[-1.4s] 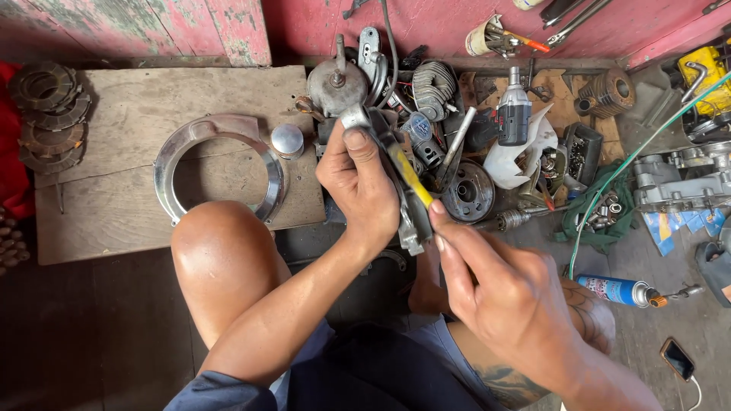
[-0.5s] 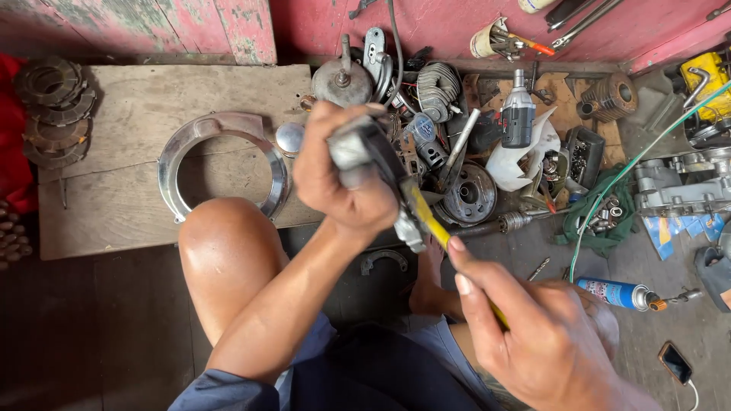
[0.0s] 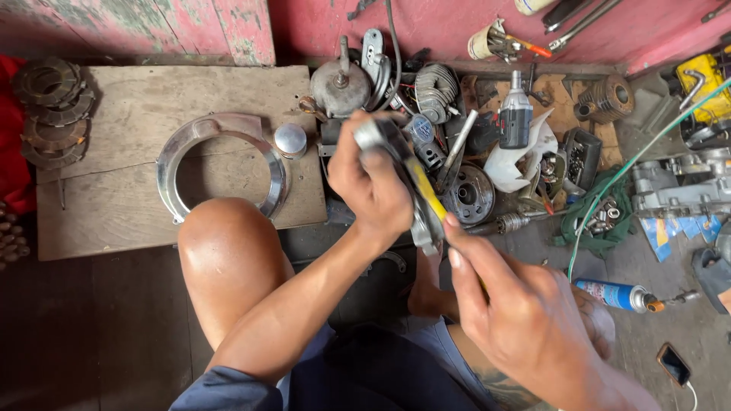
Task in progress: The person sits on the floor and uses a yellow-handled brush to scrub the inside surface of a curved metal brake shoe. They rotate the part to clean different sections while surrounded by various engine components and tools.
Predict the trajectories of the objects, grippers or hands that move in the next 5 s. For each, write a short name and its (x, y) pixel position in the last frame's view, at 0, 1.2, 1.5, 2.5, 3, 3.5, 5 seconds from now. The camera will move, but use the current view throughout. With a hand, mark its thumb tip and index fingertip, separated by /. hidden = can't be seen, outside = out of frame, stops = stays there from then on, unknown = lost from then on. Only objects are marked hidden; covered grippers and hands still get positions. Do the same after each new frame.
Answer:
curved metal brake shoe: (405, 183) (418, 188) (397, 167) (402, 174) (406, 176) (398, 171) (394, 168)
yellow-handled wire brush: (442, 215) (467, 230) (461, 233) (448, 227) (436, 203) (459, 240) (441, 205)
left hand: (369, 157)/(394, 127) (390, 173)/(399, 128) (361, 150)/(385, 115) (383, 172)/(386, 114) (369, 148)/(389, 117) (366, 145)/(384, 113) (348, 121)/(383, 110)
right hand: (462, 259)/(450, 225) (479, 259)/(469, 236) (474, 266)/(461, 234) (462, 263)/(453, 239) (450, 239)/(440, 220) (478, 280)/(466, 244) (453, 235)/(445, 215)

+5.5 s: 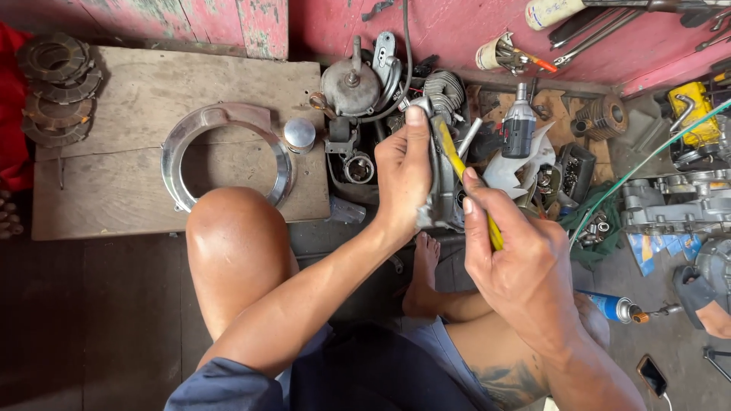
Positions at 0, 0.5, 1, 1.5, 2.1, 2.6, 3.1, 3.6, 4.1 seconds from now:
curved metal brake shoe: (439, 168) (437, 172) (434, 172) (434, 181) (427, 173) (494, 226) (494, 221) (474, 214) (448, 221)
yellow-handled wire brush: (467, 180) (467, 197) (480, 229) (478, 223) (507, 270) (706, 205) (630, 241) (622, 232) (535, 230)
left hand: (415, 111)/(432, 157) (411, 124)/(433, 143) (425, 144)/(429, 117) (413, 144)/(435, 121) (412, 125)/(437, 120) (559, 159)/(545, 219) (557, 180)/(540, 222) (520, 160)/(521, 209) (485, 163)/(490, 190)
right hand: (472, 204)/(467, 187) (476, 225)/(469, 197) (488, 255)/(476, 233) (487, 253)/(478, 237) (522, 296)/(497, 256) (681, 241)/(646, 208) (612, 269)/(624, 237) (619, 252)/(627, 241) (552, 240)/(543, 227)

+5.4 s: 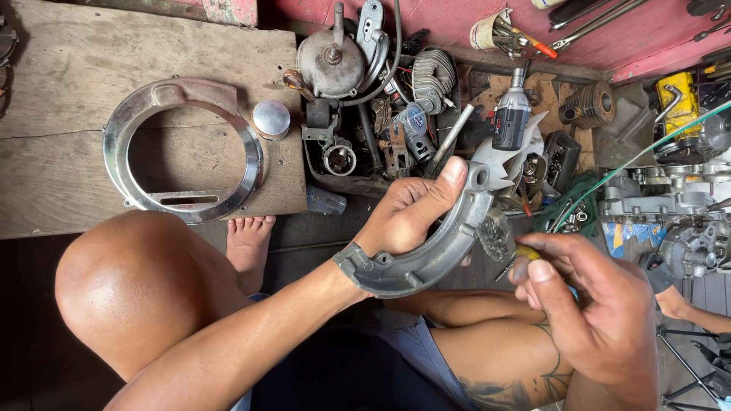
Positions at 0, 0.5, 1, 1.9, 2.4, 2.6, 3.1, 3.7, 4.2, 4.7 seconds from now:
curved metal brake shoe: (440, 251) (451, 253) (456, 250) (464, 238) (458, 231) (452, 243) (457, 265) (455, 281) (447, 299) (490, 274)
yellow-handled wire brush: (528, 253) (537, 264) (536, 254) (508, 290) (507, 292) (506, 290) (532, 261) (541, 255) (545, 261) (593, 249)
left hand: (462, 165)/(467, 249) (474, 170)/(452, 234) (487, 173)/(441, 224) (474, 158)/(454, 219) (461, 152)/(458, 217) (465, 162)/(448, 221) (500, 194)/(467, 235) (497, 213)/(457, 272) (492, 238)/(481, 291) (586, 197)/(513, 268)
right hand: (536, 265)/(524, 245) (532, 276)/(528, 239) (528, 252)/(544, 231) (490, 286)/(502, 272) (477, 291)/(489, 277) (475, 286)/(486, 271) (511, 255)/(523, 240) (522, 262)/(528, 238) (529, 265)/(532, 243) (566, 241)/(577, 224)

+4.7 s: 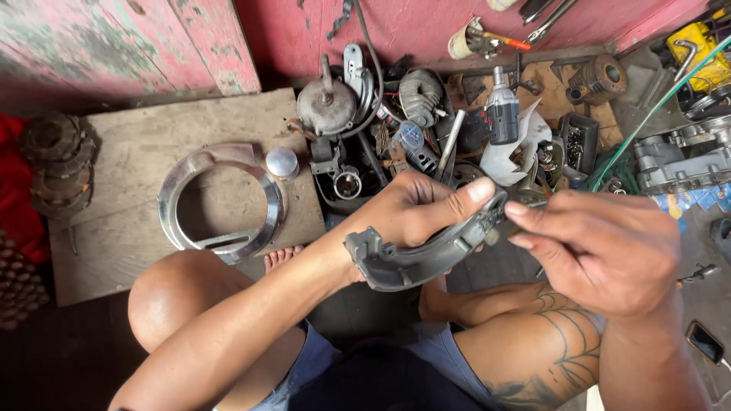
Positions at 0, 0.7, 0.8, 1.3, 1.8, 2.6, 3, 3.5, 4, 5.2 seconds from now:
curved metal brake shoe: (432, 260) (416, 269) (419, 269) (418, 279) (415, 279) (422, 278) (428, 275) (426, 279) (433, 274) (420, 272)
yellow-handled wire brush: (537, 228) (517, 242) (531, 230) (536, 246) (526, 242) (530, 244) (535, 237) (547, 225) (545, 231) (547, 221)
left hand: (489, 185)/(452, 253) (461, 201)/(428, 253) (470, 197)/(470, 255) (467, 209)/(469, 260) (458, 211)/(437, 263) (469, 209)/(471, 260) (471, 209)/(455, 263) (474, 209)/(480, 258) (475, 209)/(452, 261) (461, 206)/(471, 262)
right hand: (514, 226)/(517, 209) (477, 247)/(472, 225) (497, 237)/(498, 212) (505, 251)/(518, 231) (486, 247)/(508, 247) (495, 245)/(507, 241) (492, 249)/(505, 244) (513, 234)/(521, 225) (505, 233)/(522, 232) (511, 226)/(524, 219)

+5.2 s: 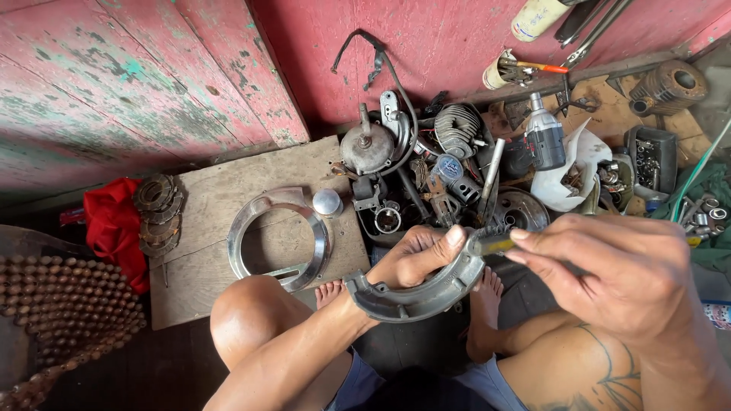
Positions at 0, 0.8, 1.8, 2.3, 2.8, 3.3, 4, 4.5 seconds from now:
yellow-handled wire brush: (548, 243) (553, 247) (544, 258) (565, 242) (553, 258) (559, 240) (549, 266) (566, 250)
left hand: (462, 230)/(479, 285) (463, 231)/(479, 283) (464, 229)/(441, 275) (468, 237)/(486, 280) (467, 234)/(468, 281) (464, 222)/(478, 276) (468, 231)/(428, 264) (465, 229)/(440, 274)
right hand: (511, 249)/(524, 242) (506, 261)/(524, 255) (491, 270)/(508, 270) (517, 245)/(528, 241) (501, 272)/(513, 260) (503, 247)/(517, 236) (495, 273)/(504, 268) (506, 259)/(518, 247)

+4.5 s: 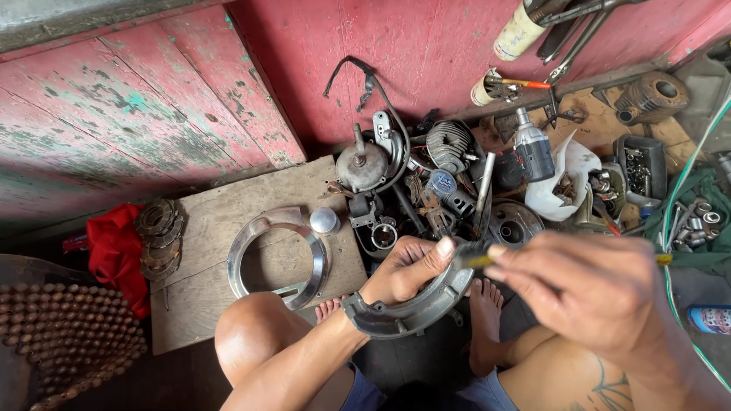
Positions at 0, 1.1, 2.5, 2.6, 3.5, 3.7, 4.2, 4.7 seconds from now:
yellow-handled wire brush: (543, 259) (545, 266) (530, 281) (548, 260) (546, 257) (548, 259) (538, 270) (531, 278)
left hand: (450, 243)/(429, 287) (453, 251)/(474, 293) (453, 255)/(465, 294) (453, 251)/(441, 295) (450, 247)/(426, 288) (452, 249)/(453, 294) (451, 249)/(427, 288) (454, 250)/(455, 296)
right hand: (488, 271)/(498, 258) (490, 278)/(503, 270) (479, 295)/(492, 293) (497, 268)/(511, 260) (499, 265)/(516, 258) (498, 267)/(513, 259) (481, 288)/(495, 276) (479, 294)/(492, 284)

